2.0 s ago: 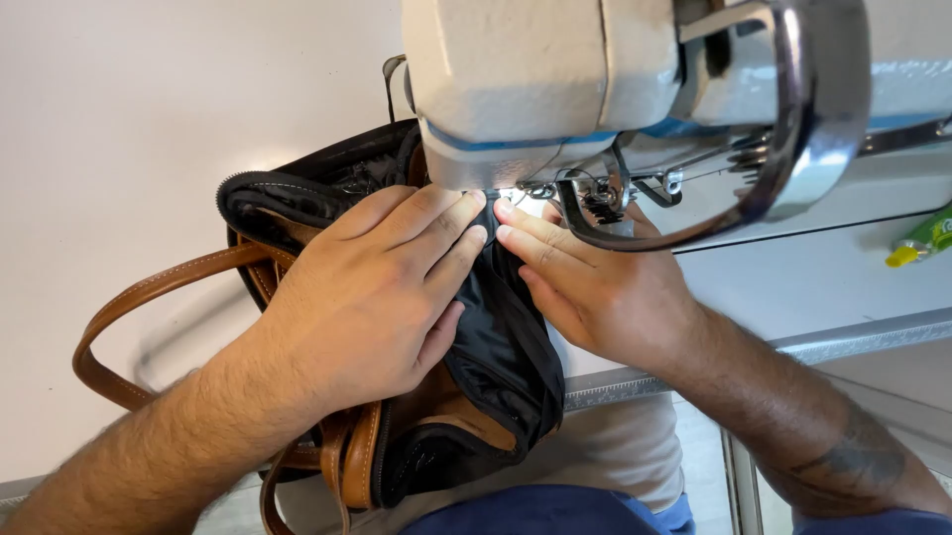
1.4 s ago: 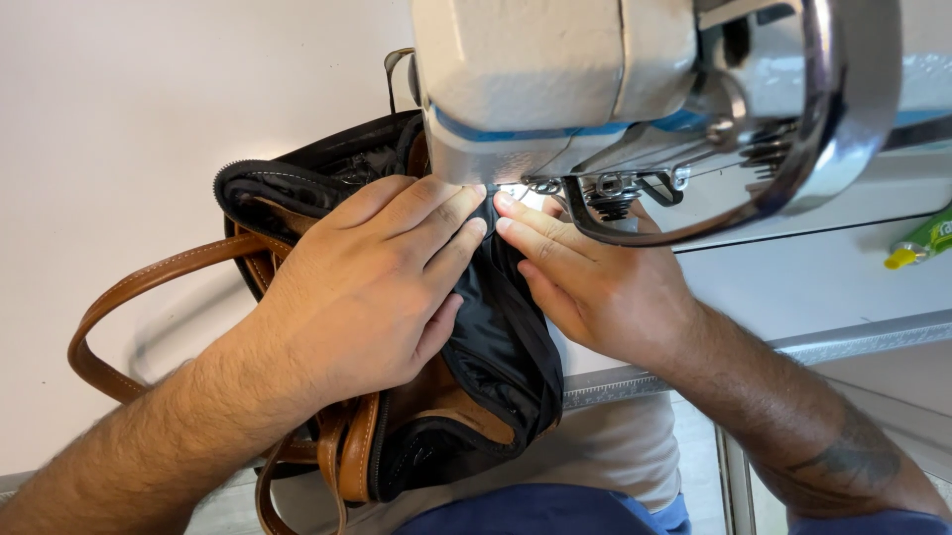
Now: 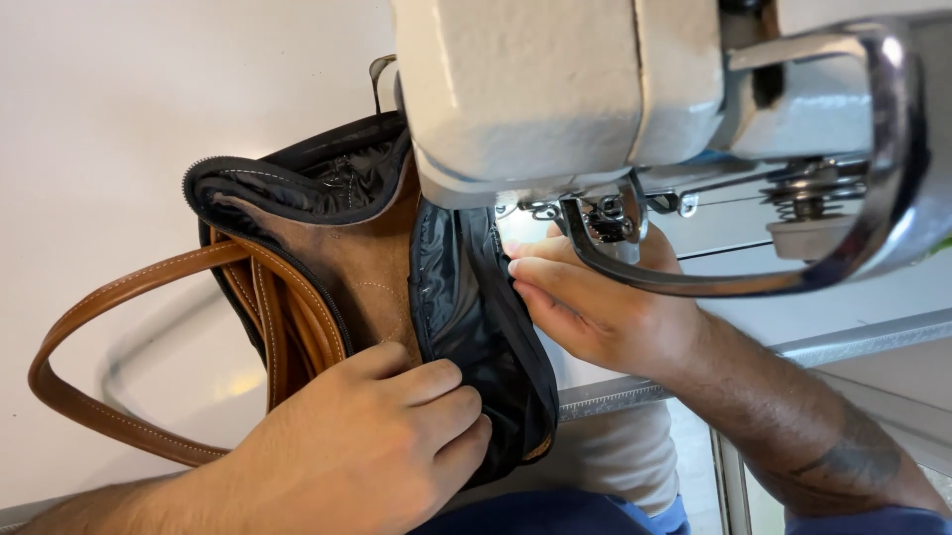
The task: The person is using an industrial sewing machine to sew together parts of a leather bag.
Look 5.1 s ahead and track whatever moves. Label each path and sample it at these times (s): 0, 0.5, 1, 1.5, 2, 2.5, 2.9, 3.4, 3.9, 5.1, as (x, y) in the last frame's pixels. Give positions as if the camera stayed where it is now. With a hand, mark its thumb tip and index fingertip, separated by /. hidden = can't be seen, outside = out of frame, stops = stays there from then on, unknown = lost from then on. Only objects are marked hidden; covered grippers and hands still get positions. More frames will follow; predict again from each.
black and brown leather bag: (384, 297) (358, 290) (359, 293) (362, 295) (359, 296) (359, 301) (363, 300) (361, 301) (358, 303) (368, 293)
left hand: (480, 436)/(456, 433) (457, 454)/(438, 454) (444, 389)/(426, 397) (485, 386)/(496, 355) (479, 369)/(484, 331) (440, 352)/(450, 301) (447, 322)/(444, 292) (438, 322)/(433, 308) (433, 321)/(440, 292) (436, 311)/(440, 295)
right hand: (523, 277)/(514, 268) (520, 266)/(491, 260) (539, 230)/(525, 226) (538, 221)/(518, 233) (540, 225)/(520, 222) (496, 265)/(488, 258) (502, 282)/(486, 263) (525, 268)/(495, 249) (537, 259)/(487, 241) (533, 251)/(499, 232)

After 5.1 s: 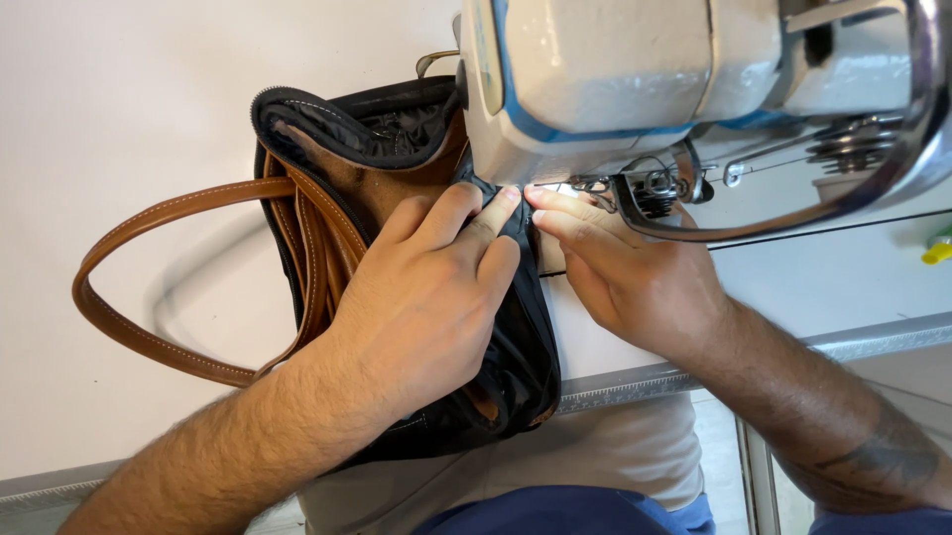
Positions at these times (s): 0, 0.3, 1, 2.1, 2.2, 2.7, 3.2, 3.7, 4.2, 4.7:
black and brown leather bag: (414, 272) (415, 264) (413, 266) (412, 258) (411, 258) (414, 254) (411, 247) (410, 247) (411, 238) (411, 234)
left hand: (476, 290)/(481, 275) (477, 285)/(480, 268) (470, 283)/(479, 268) (463, 283)/(485, 268) (460, 287)/(484, 268) (494, 282)/(500, 263) (477, 274)/(486, 271) (465, 272)/(476, 262) (464, 260)/(474, 254) (457, 261)/(469, 254)
right hand: (570, 234)/(538, 215) (583, 236)/(553, 215) (569, 237)/(538, 220) (671, 209)/(699, 172) (674, 206)/(700, 170) (669, 212)/(701, 175) (682, 207)/(706, 171) (678, 206)/(707, 171) (680, 209)/(704, 165) (684, 213)/(708, 171)

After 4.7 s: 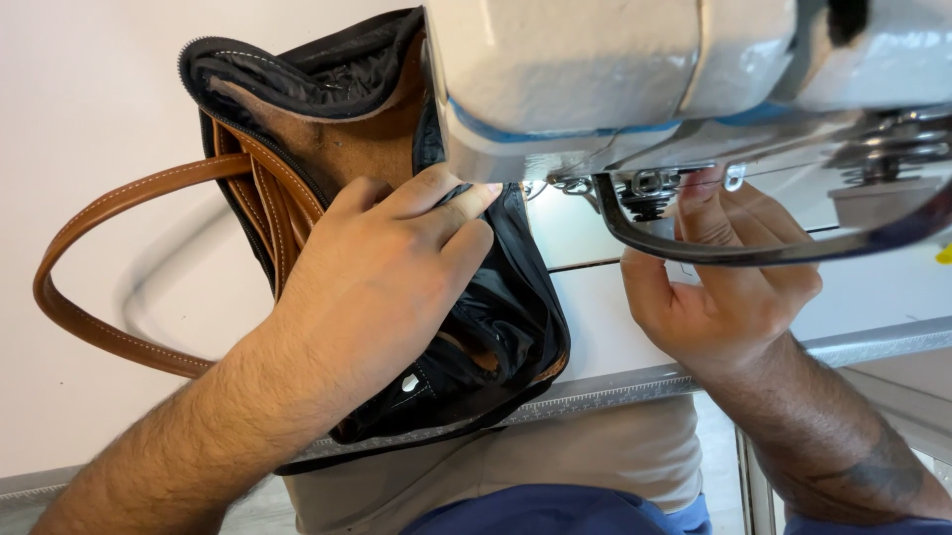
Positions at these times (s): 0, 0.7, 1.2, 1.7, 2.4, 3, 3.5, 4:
left hand: (437, 260)/(449, 253) (435, 246)/(445, 247) (437, 240)/(442, 250) (434, 244)/(441, 246) (439, 236)/(437, 246) (464, 237)/(439, 241) (456, 235)/(436, 239) (468, 238)/(439, 232)

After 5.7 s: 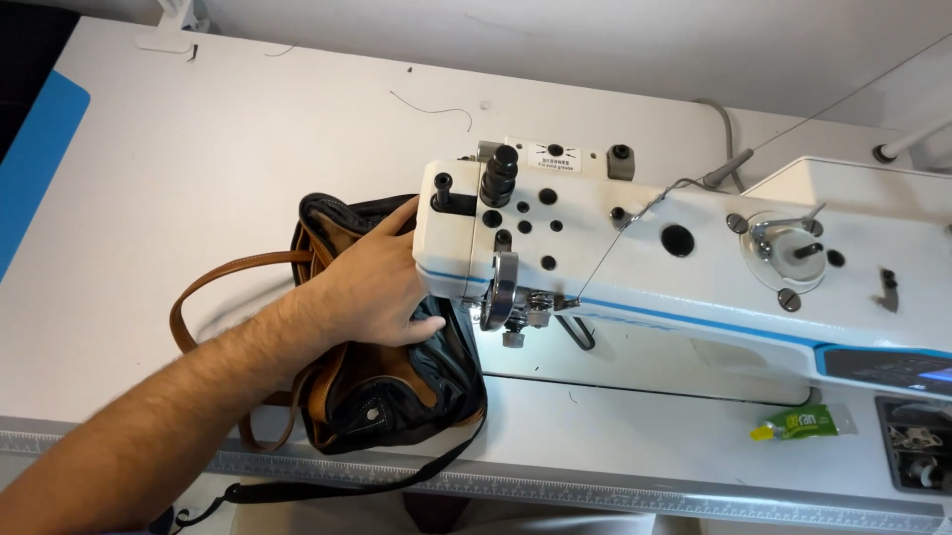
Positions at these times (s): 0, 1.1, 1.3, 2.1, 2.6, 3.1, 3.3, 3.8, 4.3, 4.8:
black and brown leather bag: (384, 327) (295, 426) (288, 428) (298, 404) (310, 405) (311, 410) (307, 397) (307, 397) (307, 397) (317, 412)
black thread snips: (577, 330) (577, 330) (577, 330) (463, 358) (429, 357) (542, 374) (622, 336) (624, 334) (637, 341) (632, 343)
left hand: (446, 325)/(460, 263) (353, 422)/(363, 365) (380, 406)/(359, 370) (414, 337)/(397, 333) (418, 339)/(405, 334) (423, 354)/(415, 361) (488, 404)/(483, 407) (540, 376)/(537, 378) (617, 375)/(628, 381) (390, 333)/(374, 283)
right hand: (840, 263)/(845, 248) outside (816, 424)/(827, 401) (476, 369)/(458, 355) (400, 357)/(413, 347) (522, 380)/(542, 368) (611, 339)/(628, 328) (611, 338)/(632, 319) (647, 338)/(660, 312) (603, 371)/(603, 357)

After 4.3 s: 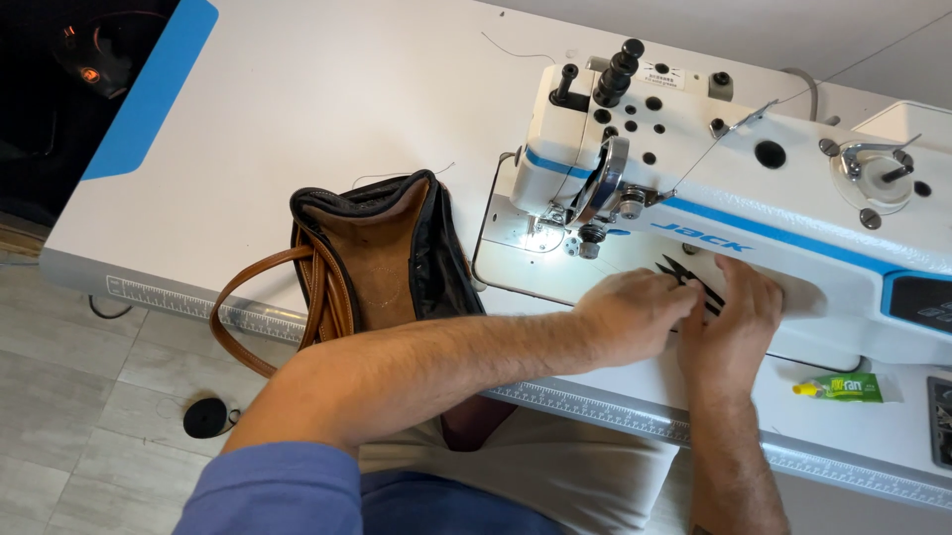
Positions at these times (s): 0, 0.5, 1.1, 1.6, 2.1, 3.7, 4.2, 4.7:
black and brown leather bag: (387, 290) (395, 305) (409, 322) (422, 325) (429, 316) (452, 291) stops
left hand: (670, 308)/(679, 317) (473, 235)/(463, 190) (489, 235)/(478, 232) (494, 253)/(517, 256) (495, 225)/(508, 225) (497, 190)/(507, 191) stops
right hand: (701, 283)/(720, 257) (661, 296)/(663, 283) (473, 374)/(480, 350) (514, 329)/(507, 308) (526, 307)/(520, 283) unknown

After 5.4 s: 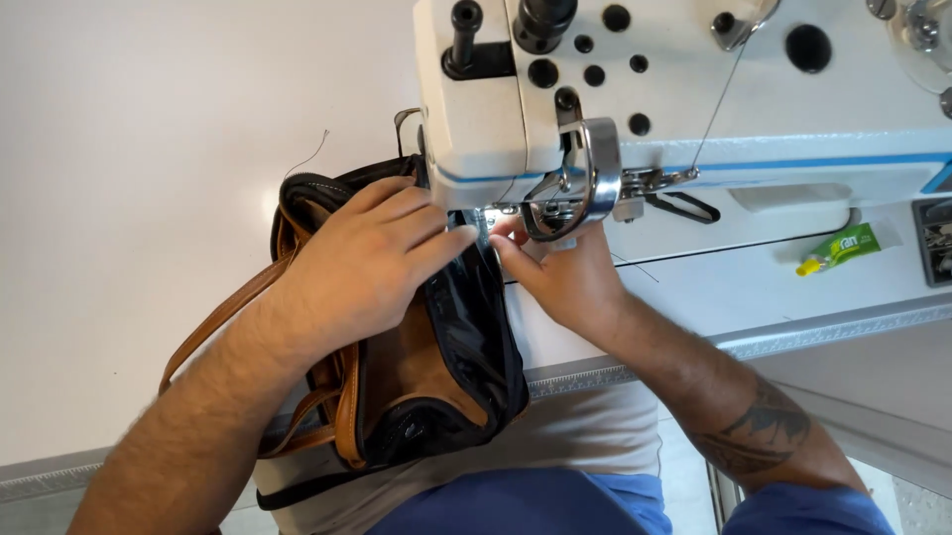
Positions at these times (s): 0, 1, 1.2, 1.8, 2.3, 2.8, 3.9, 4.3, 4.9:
black and brown leather bag: (402, 320) (402, 319) (402, 312) (403, 310) (403, 303) (403, 299) (404, 290) (400, 283) (399, 281)
left hand: (423, 255)/(469, 233) (439, 273)/(453, 256) (449, 265)/(458, 247) (449, 250)/(452, 241) (452, 242)/(449, 235) (447, 230)/(441, 234) (445, 223)/(445, 227) (442, 219)/(447, 221) (442, 215)/(440, 221)
right hand: (501, 233)/(502, 239) (512, 284)/(492, 269) (510, 285)/(493, 266) (518, 280)/(492, 262) (516, 276)/(491, 255) (515, 275)/(491, 251) (574, 247)/(621, 204) (569, 256)/(623, 207) (569, 257)/(623, 205)

